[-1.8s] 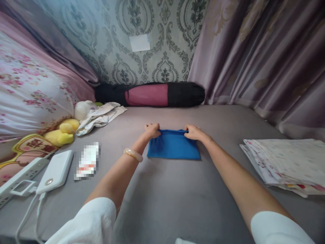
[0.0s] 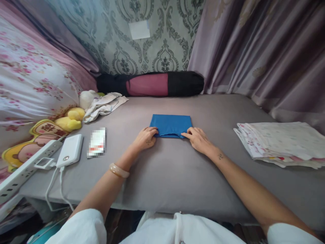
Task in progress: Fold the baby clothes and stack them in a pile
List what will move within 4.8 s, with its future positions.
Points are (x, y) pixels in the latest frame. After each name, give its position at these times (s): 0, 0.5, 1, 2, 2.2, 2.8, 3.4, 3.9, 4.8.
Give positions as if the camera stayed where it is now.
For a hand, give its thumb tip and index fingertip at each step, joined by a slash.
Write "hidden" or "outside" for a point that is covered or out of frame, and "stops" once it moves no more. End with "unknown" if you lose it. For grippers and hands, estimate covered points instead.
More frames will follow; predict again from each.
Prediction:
left hand: (153, 137)/(159, 134) (172, 128)/(169, 121) (172, 128)/(170, 124) (170, 120)/(170, 115) unknown
right hand: (191, 136)/(181, 134) (174, 127)/(174, 121) (174, 126)/(174, 123) (173, 122)/(173, 115) unknown

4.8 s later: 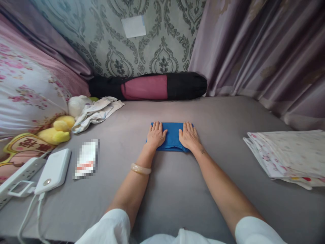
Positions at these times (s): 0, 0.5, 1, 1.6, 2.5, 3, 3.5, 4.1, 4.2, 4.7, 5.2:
left hand: (167, 130)/(161, 123) (173, 132)/(168, 125) (164, 141)/(157, 133) (160, 147)/(153, 137) (143, 146)/(144, 136) (145, 146)/(146, 135) (156, 145)/(157, 138) (158, 146)/(158, 139) (158, 146)/(158, 139) (158, 146)/(158, 139) (161, 147)/(156, 137)
right hand: (181, 130)/(185, 123) (179, 132)/(184, 125) (170, 132)/(176, 124) (160, 132)/(164, 124) (145, 132)/(149, 124) (148, 131)/(151, 124) (157, 129)/(160, 122) (167, 129)/(172, 122) (168, 128)/(172, 122) (179, 128)/(185, 122) (174, 137)/(181, 129)

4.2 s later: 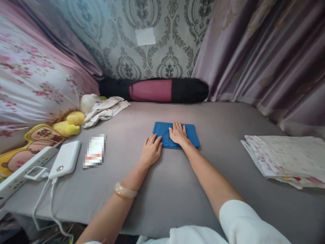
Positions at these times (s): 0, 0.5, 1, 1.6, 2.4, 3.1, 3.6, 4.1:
blue folded cloth: (175, 136) (175, 135) (175, 135) (175, 136) (176, 136) (236, 131) (316, 146) (321, 153)
left hand: (161, 143)/(162, 137) (161, 143)/(162, 137) (164, 144)/(159, 135) (154, 132)/(153, 134) (164, 129)/(159, 129) (216, 124)/(214, 127) (277, 139)/(278, 143) (284, 148)/(286, 152)
right hand: (171, 128)/(175, 123) (181, 128)/(187, 123) (177, 136)/(183, 129) (198, 133)/(197, 135) (193, 133)/(194, 133) (261, 123)/(260, 124) outside outside

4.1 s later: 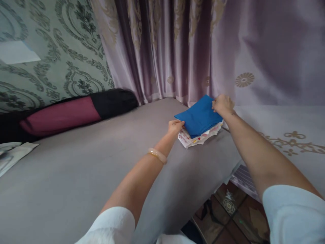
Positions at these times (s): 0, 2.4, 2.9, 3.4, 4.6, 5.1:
white baby shirt with blue trim: (8, 155) (8, 155) (8, 155) (8, 155) (8, 155) (16, 154)
left hand: (184, 122)/(185, 125) (68, 218)/(79, 207) (62, 230)/(74, 214) (54, 235)/(70, 220) outside unknown

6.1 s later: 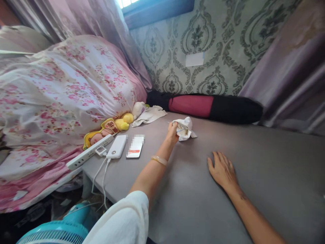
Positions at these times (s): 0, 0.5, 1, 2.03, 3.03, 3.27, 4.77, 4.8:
white baby shirt with blue trim: (184, 129) (210, 148) (212, 149) (250, 173) (230, 172) (230, 172) (231, 130) (229, 131)
left hand: (178, 120)/(176, 122) (211, 139)/(207, 140) (221, 159)/(217, 148) (212, 155)/(205, 154) (202, 146)/(198, 145) (205, 153)/(202, 149) unknown
right hand: (210, 159)/(212, 152) (217, 157)/(218, 148) (227, 154)/(225, 152) (290, 163)/(286, 162) (256, 161)/(252, 164) (259, 160)/(254, 161) (297, 122)/(283, 123) (293, 122)/(281, 124)

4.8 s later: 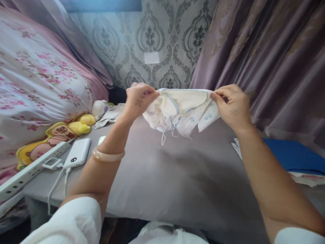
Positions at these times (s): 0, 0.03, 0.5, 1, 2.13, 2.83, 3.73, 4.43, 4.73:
white baby shirt with blue trim: (180, 111) (180, 112) (183, 121) (182, 116) (175, 147) (174, 150) (173, 147) stops
right hand: (207, 99)/(203, 101) (206, 99)/(203, 102) (206, 98)/(205, 101) (208, 100)/(205, 102) (195, 119)/(195, 121) (187, 130)/(186, 131) (186, 130)/(187, 129) (184, 151)/(184, 149) (190, 147)/(186, 147)

